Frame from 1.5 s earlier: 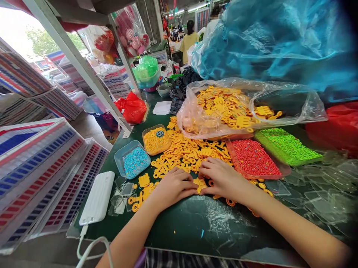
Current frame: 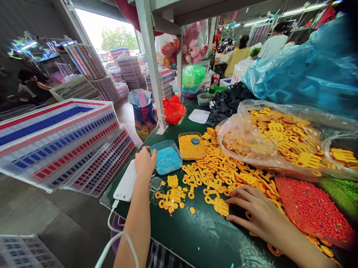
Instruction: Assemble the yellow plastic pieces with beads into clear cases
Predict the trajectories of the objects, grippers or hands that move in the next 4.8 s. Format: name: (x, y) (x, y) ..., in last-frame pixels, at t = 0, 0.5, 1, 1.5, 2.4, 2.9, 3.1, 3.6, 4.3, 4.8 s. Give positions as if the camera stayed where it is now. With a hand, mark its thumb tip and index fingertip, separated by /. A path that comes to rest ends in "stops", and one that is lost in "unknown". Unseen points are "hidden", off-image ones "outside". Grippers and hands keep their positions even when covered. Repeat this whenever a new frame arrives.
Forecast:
left hand: (153, 149)/(150, 147) (155, 147)/(153, 143) (163, 155)/(162, 152) unknown
right hand: (227, 215)/(225, 205) (226, 213)/(225, 205) (228, 214)/(228, 208) (228, 215)/(232, 209) stops

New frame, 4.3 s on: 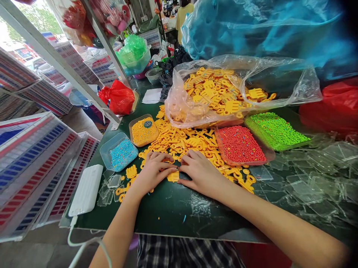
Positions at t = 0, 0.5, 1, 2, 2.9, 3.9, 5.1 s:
left hand: (175, 168)/(178, 169) (175, 171)/(180, 171) (151, 151)/(154, 152) (170, 157)/(168, 160) (171, 158)/(169, 162) (169, 168)/(168, 168) (151, 129)/(150, 131)

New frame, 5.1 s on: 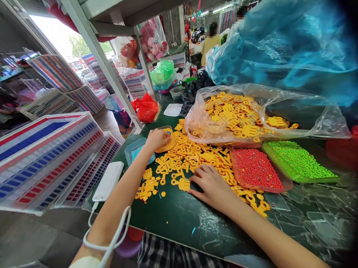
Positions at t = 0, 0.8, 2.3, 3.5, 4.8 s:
left hand: (170, 138)/(169, 139) (188, 176)/(186, 177) unknown
right hand: (189, 190)/(191, 183) (188, 190)/(192, 182) (190, 191)/(197, 183) (190, 190)/(195, 187) (264, 175)/(253, 169)

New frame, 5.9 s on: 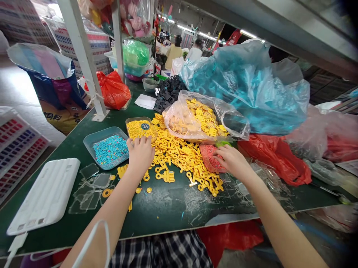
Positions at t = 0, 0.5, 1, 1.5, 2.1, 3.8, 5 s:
left hand: (152, 146)/(150, 137) (148, 147)/(150, 137) (149, 149)/(153, 137) (152, 148)/(155, 135) (151, 148)/(156, 135) (167, 143)/(176, 139) (168, 146)/(175, 144)
right hand: (212, 158)/(212, 160) (171, 177)/(172, 178) (171, 180)/(171, 180) (171, 180)/(169, 178) (174, 177)/(173, 172) (235, 152)/(238, 154) (171, 181)/(167, 179)

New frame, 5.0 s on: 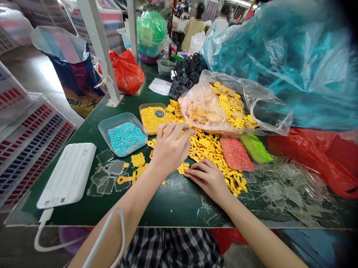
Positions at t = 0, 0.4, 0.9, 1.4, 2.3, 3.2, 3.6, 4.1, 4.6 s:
clear plastic cover: hidden hidden hidden hidden (266, 183) (211, 148) (202, 146) (202, 154) (186, 165)
left hand: (187, 136)/(195, 134) (187, 136)/(196, 135) (202, 148)/(207, 148) (193, 147)/(208, 157) (204, 156)/(220, 168) (213, 151)/(211, 147) (203, 142)/(193, 141) (201, 164)/(199, 147) (189, 172)/(184, 162)
right hand: (187, 174)/(182, 172) (187, 174)/(182, 172) (213, 164)/(208, 168) (271, 146)/(269, 150) (263, 181)/(268, 184) (219, 148)/(208, 153) (210, 142)/(204, 153) (207, 150)/(209, 162) (192, 170)/(193, 163)

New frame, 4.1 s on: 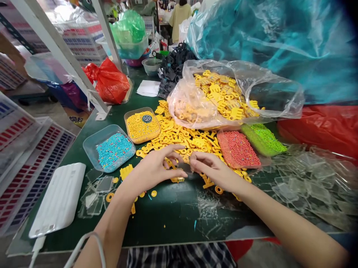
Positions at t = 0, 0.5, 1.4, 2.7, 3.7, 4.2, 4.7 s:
yellow plastic abacus piece with ring handle: (177, 178) (176, 174) (175, 175) (176, 167) (200, 143) hidden hidden
clear plastic cover: (187, 162) (177, 173) (177, 175) (179, 167) (202, 143) hidden hidden
left hand: (187, 174)/(186, 153) (180, 181)/(176, 169) (173, 181)/(174, 170) (180, 175)/(176, 171) (156, 143)/(160, 140) (168, 159)/(172, 152) (170, 159)/(184, 158)
right hand: (187, 160)/(196, 170) (183, 179)/(184, 170) (183, 180)/(182, 171) (179, 175)/(181, 170) (199, 147)/(198, 140) (199, 141)/(195, 136) (177, 179)/(183, 176)

